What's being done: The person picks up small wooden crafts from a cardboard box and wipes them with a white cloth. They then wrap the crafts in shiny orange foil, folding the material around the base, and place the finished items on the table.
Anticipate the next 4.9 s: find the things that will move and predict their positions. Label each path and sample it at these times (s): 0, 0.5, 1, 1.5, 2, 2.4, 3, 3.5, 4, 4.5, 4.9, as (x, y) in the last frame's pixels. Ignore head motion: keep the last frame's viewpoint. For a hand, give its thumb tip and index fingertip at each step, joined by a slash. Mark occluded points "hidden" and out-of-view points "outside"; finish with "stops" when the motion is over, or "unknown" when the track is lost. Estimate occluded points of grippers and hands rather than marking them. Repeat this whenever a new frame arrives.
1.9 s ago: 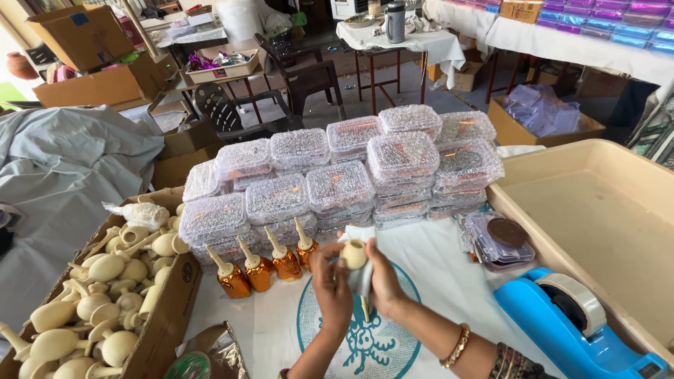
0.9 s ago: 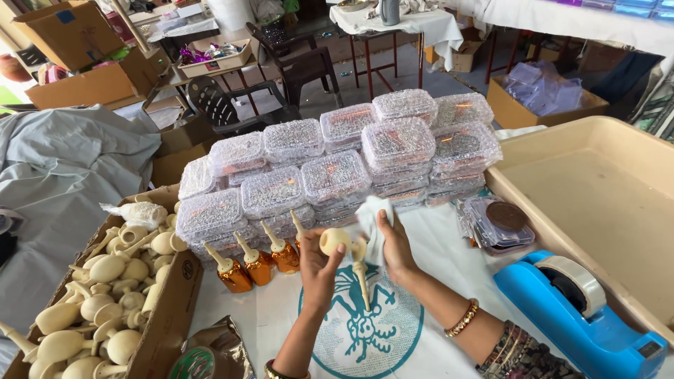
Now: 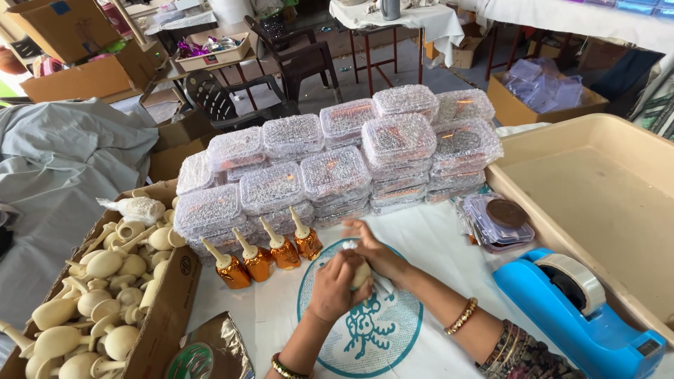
small round wooden pot: (359, 274) (348, 258) (329, 251) (340, 262) (334, 261) (335, 258) (338, 260) (342, 260) (335, 258) (339, 257) (341, 256)
white wiping cloth: (377, 276) (359, 239) (351, 252) (357, 264) hidden hidden hidden hidden hidden hidden hidden
left hand: (374, 285)/(364, 262) (361, 260)/(346, 244) (339, 246)/(325, 238) (346, 254)/(336, 246) (337, 249)/(333, 244) (338, 249)/(337, 247) (343, 256)/(340, 247) (352, 257)/(344, 248) (343, 249)/(335, 247) (349, 258)/(336, 237) (352, 258)/(338, 235)
right hand: (349, 250)/(343, 230) (361, 245)/(351, 228) (361, 260)/(333, 232) (351, 280)/(331, 241) (346, 283)/(333, 231) (350, 284)/(335, 228) (355, 276)/(341, 219) (352, 275)/(335, 223) (356, 268)/(330, 232) (358, 264)/(337, 226) (360, 266)/(341, 226)

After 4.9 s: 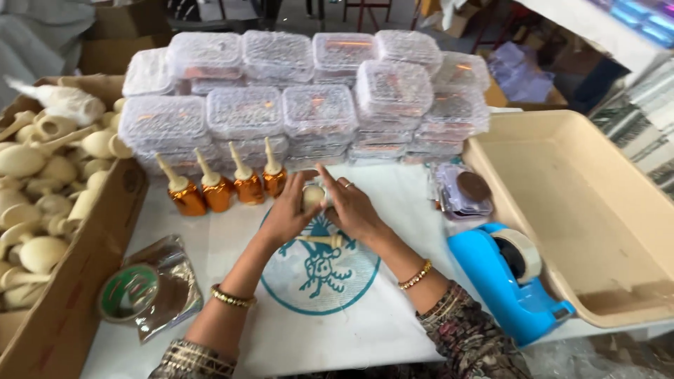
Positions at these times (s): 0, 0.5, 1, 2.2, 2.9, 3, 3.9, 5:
small round wooden pot: (313, 196) (323, 195) (300, 188) hidden (308, 193) (308, 193) hidden (310, 195)
wooden stick with knob: (321, 240) (321, 240) (321, 240) (329, 195) (335, 201) (335, 200) (321, 193) (330, 191)
white wiping cloth: hidden (343, 193) (356, 166) (347, 176) (347, 179) (347, 176) (354, 185) (363, 175)
left hand: (324, 201)/(314, 175) (330, 208)/(329, 182) (314, 192)/(294, 176) (328, 198)/(323, 192) (330, 199)/(331, 214) (339, 206)/(330, 196) (321, 198)/(313, 194) (322, 210)/(310, 180)
right hand: (327, 210)/(318, 166) (331, 208)/(336, 156) (350, 185)/(346, 154) (335, 198)/(324, 179) (342, 194)/(338, 182) (344, 190)/(338, 180) (355, 193)/(341, 171) (326, 205)/(327, 192)

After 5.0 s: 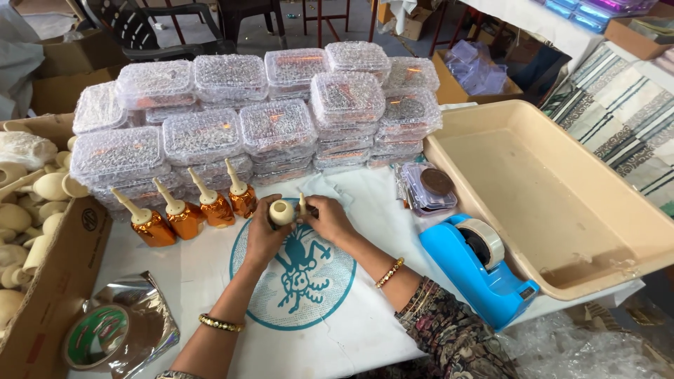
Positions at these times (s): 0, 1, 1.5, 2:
small round wooden pot: (281, 213) (286, 208) (281, 205) (282, 199)
left hand: (295, 225)/(279, 198) (293, 224)/(282, 201) (286, 220)/(279, 197) (287, 214)/(278, 191)
right hand: (299, 220)/(299, 207) (319, 209)/(306, 189) (302, 212)/(302, 201) (308, 202)/(304, 189)

